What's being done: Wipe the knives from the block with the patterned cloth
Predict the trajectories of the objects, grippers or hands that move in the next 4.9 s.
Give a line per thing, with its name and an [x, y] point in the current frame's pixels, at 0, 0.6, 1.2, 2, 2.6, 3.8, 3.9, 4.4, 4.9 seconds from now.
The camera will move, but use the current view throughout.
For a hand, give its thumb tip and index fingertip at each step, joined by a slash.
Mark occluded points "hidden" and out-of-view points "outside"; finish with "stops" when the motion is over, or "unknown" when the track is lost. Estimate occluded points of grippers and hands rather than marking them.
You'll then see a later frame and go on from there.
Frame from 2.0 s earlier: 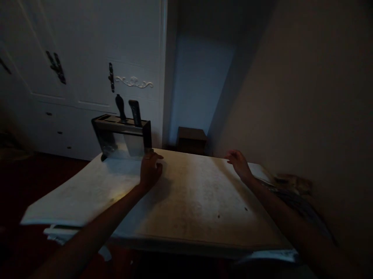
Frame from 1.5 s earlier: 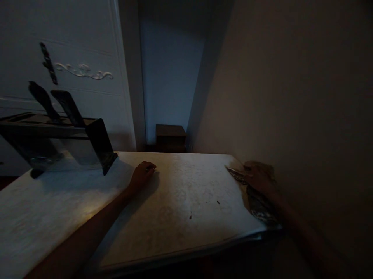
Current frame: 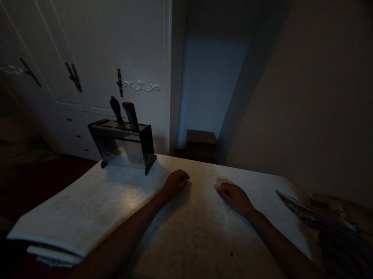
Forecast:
left hand: [184, 181]/[188, 179] [183, 181]/[188, 179] [183, 181]/[188, 180] [183, 181]/[188, 179] [183, 181]/[188, 180] [129, 124]/[121, 113] [128, 120]/[117, 110] [140, 122]/[133, 126] [140, 121]/[132, 127]

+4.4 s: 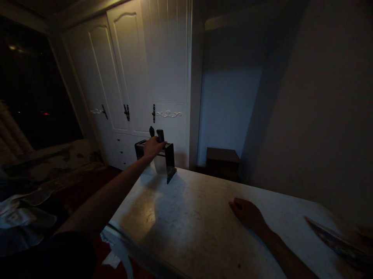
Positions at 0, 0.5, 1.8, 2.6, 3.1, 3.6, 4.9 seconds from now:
steel cleaver with black handle: [162, 154] [162, 154] [159, 120] [215, 167] [218, 185] [220, 185] [224, 185]
gray and white patterned cloth: [346, 248] [346, 248] [346, 248] [346, 248] outside hidden [225, 208]
left hand: [166, 142]/[162, 144] [167, 141]/[161, 145] [166, 100]/[161, 102] [197, 157]/[198, 157] [198, 180]/[199, 179] [206, 186]/[204, 186] [221, 206]/[218, 202]
right hand: [230, 201]/[236, 211] [230, 202]/[236, 211] [231, 201]/[235, 210] [334, 231]/[342, 216] [362, 261]/[354, 245] unknown

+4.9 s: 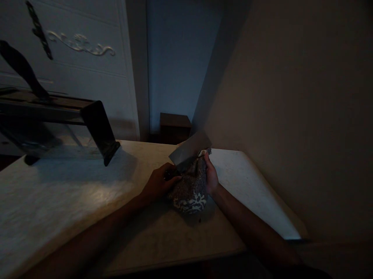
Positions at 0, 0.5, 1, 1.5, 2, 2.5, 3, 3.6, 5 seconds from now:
steel cleaver with black handle: [183, 154] [182, 155] [185, 156] [178, 156] [168, 151] [167, 149] [171, 148] [176, 153] [169, 149]
gray and white patterned cloth: [191, 184] [188, 191] [186, 195] [186, 188] [194, 182] [182, 191] [166, 203] [172, 205] [171, 202]
left hand: [182, 178]/[178, 173] [179, 180]/[174, 176] [179, 181]/[176, 175] [168, 176]/[170, 170] [161, 169]/[163, 166] [162, 168]/[163, 162] [166, 172]/[166, 169] [172, 179]/[173, 176] [170, 172]/[166, 165]

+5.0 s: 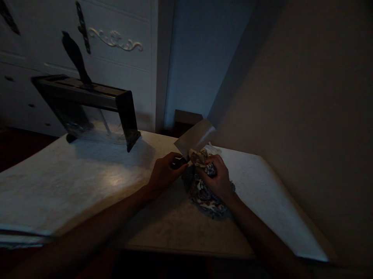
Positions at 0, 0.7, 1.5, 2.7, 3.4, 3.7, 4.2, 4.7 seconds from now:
steel cleaver with black handle: [187, 143] [195, 147] [190, 148] [198, 160] [196, 159] [196, 157] [195, 157] [195, 161]
gray and white patterned cloth: [206, 186] [208, 192] [206, 190] [212, 179] [217, 177] [219, 182] [218, 183] [220, 178]
left hand: [187, 165]/[183, 158] [190, 171]/[187, 162] [187, 168]/[184, 162] [190, 179]/[193, 172] [188, 176]/[189, 171] [188, 177]/[189, 173] stops
right hand: [200, 168]/[204, 165] [195, 174]/[188, 161] [207, 167]/[203, 159] [218, 155]/[216, 145] [215, 156]/[216, 147] [196, 174]/[194, 155] [193, 166]/[189, 153] [212, 153]/[212, 143]

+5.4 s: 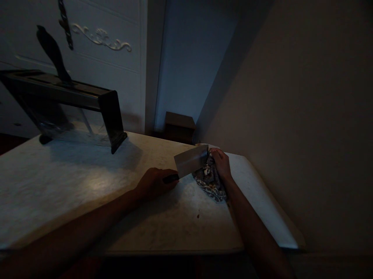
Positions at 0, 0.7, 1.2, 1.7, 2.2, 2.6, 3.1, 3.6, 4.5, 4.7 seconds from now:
steel cleaver with black handle: [184, 164] [183, 161] [185, 159] [186, 159] [184, 156] stops
gray and white patterned cloth: [210, 176] [210, 176] [207, 176] [206, 176] [204, 176] [203, 176] [199, 178] [198, 178] [195, 187] [194, 186]
left hand: [175, 180]/[178, 175] [177, 178]/[177, 173] [176, 177]/[177, 171] [176, 177]/[176, 173] [174, 173]/[172, 170] [174, 172]/[172, 172] [176, 171]/[172, 177] [176, 167]/[171, 178] [169, 167]/[169, 178] [170, 164]/[168, 179]
right hand: [213, 150]/[209, 150] [215, 151]/[210, 153] [222, 151]/[219, 157] [227, 153]/[222, 158] [222, 151]/[220, 159] [222, 152]/[220, 160] [218, 153]/[214, 156] [221, 152]/[214, 156] [180, 170]/[184, 167] [188, 161]/[191, 162]

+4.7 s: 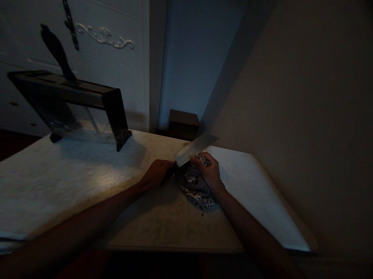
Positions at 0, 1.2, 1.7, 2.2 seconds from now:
gray and white patterned cloth: [198, 184] [203, 174] [201, 176] [200, 176]
left hand: [174, 162]/[172, 176] [183, 171]/[174, 176] [173, 157]/[170, 167] [173, 157]/[170, 166]
right hand: [192, 158]/[195, 160] [215, 147]/[212, 152] [209, 150]/[209, 148] [206, 153]/[206, 148]

